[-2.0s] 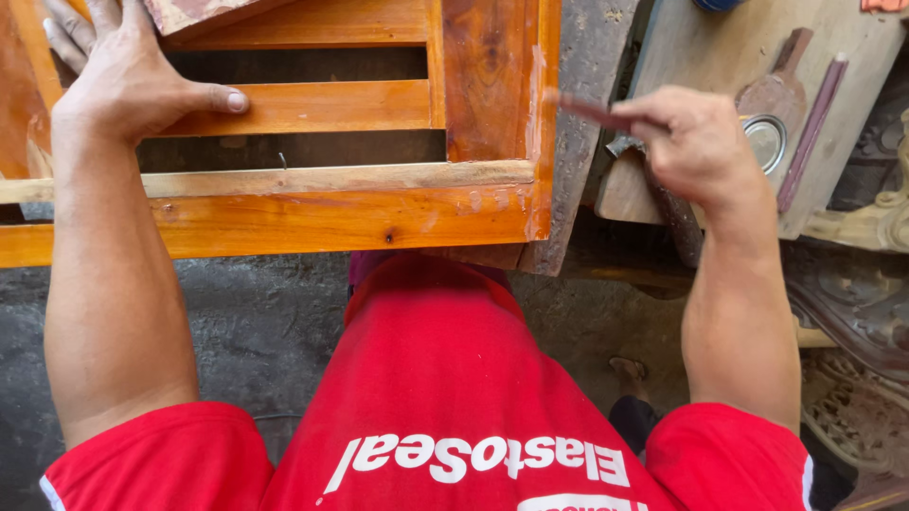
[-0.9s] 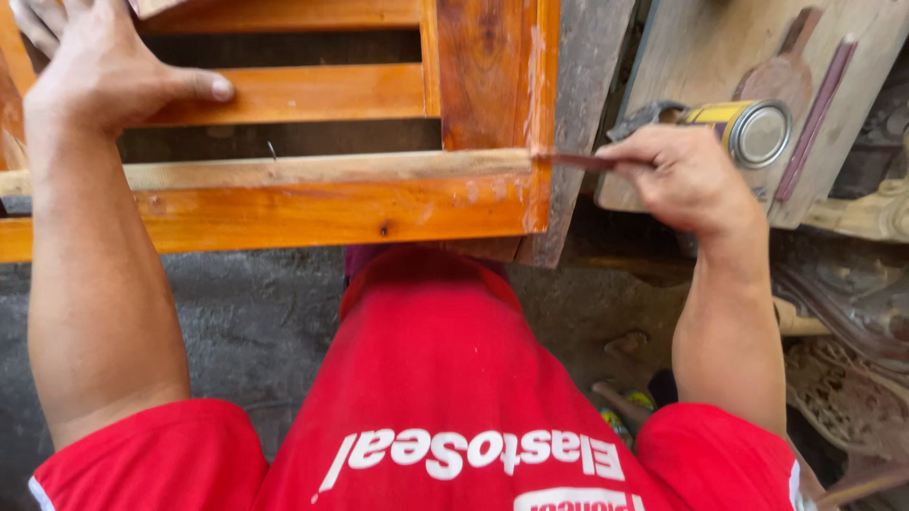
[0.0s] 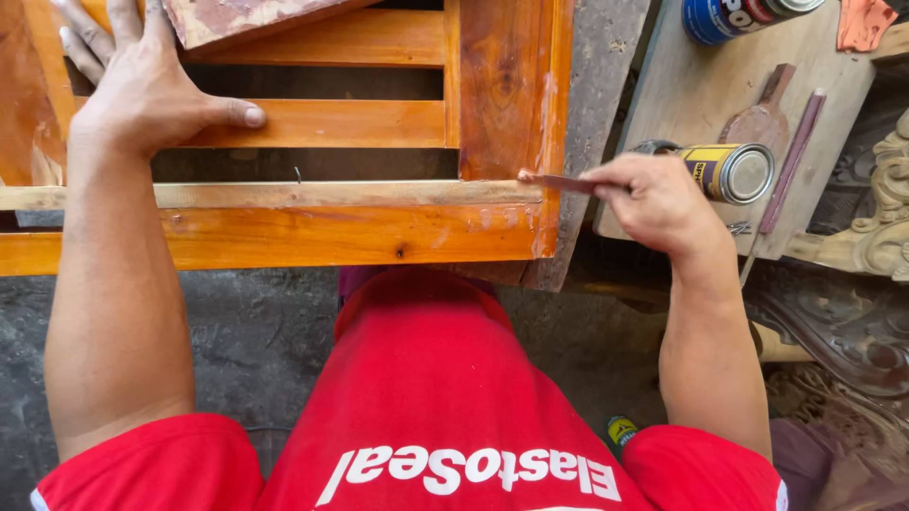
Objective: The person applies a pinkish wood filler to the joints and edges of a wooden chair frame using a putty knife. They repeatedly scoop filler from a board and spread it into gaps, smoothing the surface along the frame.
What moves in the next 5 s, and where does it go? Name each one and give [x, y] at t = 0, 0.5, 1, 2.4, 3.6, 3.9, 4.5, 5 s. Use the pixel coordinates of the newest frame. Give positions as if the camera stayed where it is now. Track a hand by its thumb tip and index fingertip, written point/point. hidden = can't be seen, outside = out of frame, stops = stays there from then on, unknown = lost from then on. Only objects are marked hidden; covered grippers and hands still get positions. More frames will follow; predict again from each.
narrow metal putty knife: [578, 185] [604, 111] [598, 101] [578, 106] [602, 79] [589, 85] [589, 36] [606, 79]
left hand: [257, 116]/outside [260, 126]/outside [263, 126]/outside [262, 138]/outside [263, 143]/outside stops
right hand: [603, 174]/[589, 158] [627, 135]/[616, 111] [604, 141]/[604, 109] [605, 130]/[595, 104] [615, 100]/[605, 71] [613, 96]/[598, 71] [617, 64]/[608, 36] [634, 109]/[616, 86]

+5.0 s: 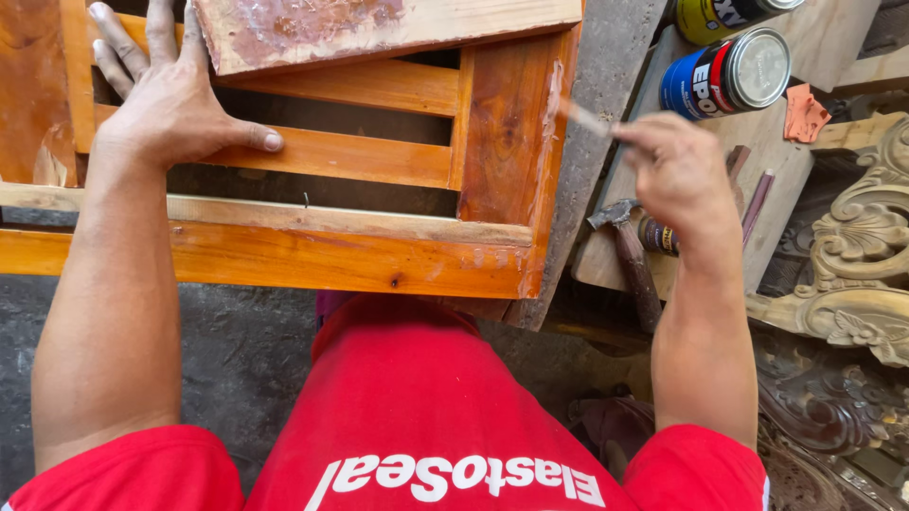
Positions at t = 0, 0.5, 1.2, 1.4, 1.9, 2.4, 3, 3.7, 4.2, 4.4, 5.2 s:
narrow metal putty knife: [602, 126] [610, 102] [585, 7] outside outside [618, 95] [601, 88] [606, 79] [615, 88] [621, 61] [609, 50]
wooden mixing board smeared with pink filler: [384, 24] [384, 24] [384, 24] outside outside outside stops
left hand: [281, 149]/outside [278, 127]/outside [259, 83]/outside [266, 86]/[208, 13] [168, 8]/outside [389, 42]/outside [365, 37]/outside stops
right hand: [624, 155]/[610, 133] [633, 127]/[621, 103] [601, 29]/[597, 22] outside outside [634, 115]/[631, 90] [625, 112]/[620, 90] [633, 104]/[621, 84] [640, 102]/[625, 83] [644, 82]/[635, 63] [640, 71]/[624, 50]

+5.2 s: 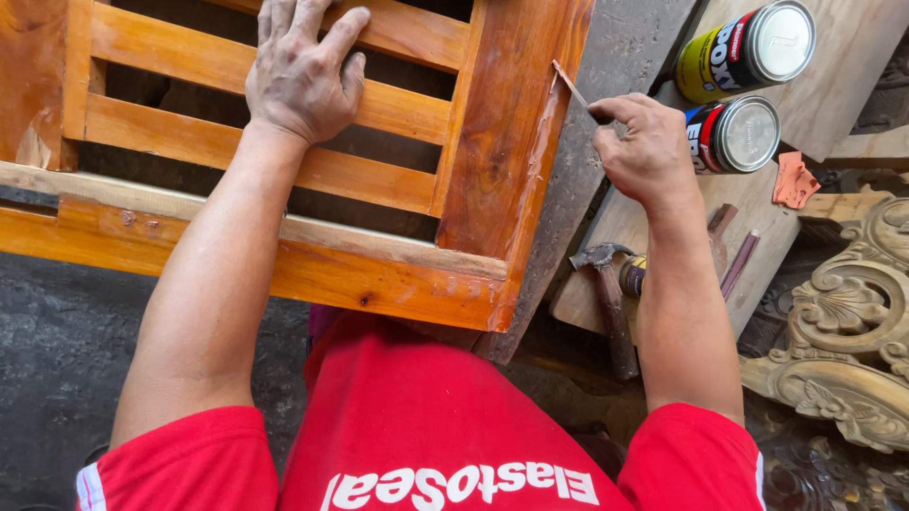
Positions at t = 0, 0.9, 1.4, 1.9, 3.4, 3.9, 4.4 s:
narrow metal putty knife: [584, 102] [608, 86] [597, 113] [590, 93] [580, 67] [601, 67] [616, 52]
right hand: [610, 126]/[598, 105] [626, 125]/[609, 105] [613, 135]/[602, 114] [591, 130]/[594, 99] [589, 105]/[587, 76] [622, 95]/[607, 71] [641, 63]/[622, 49]

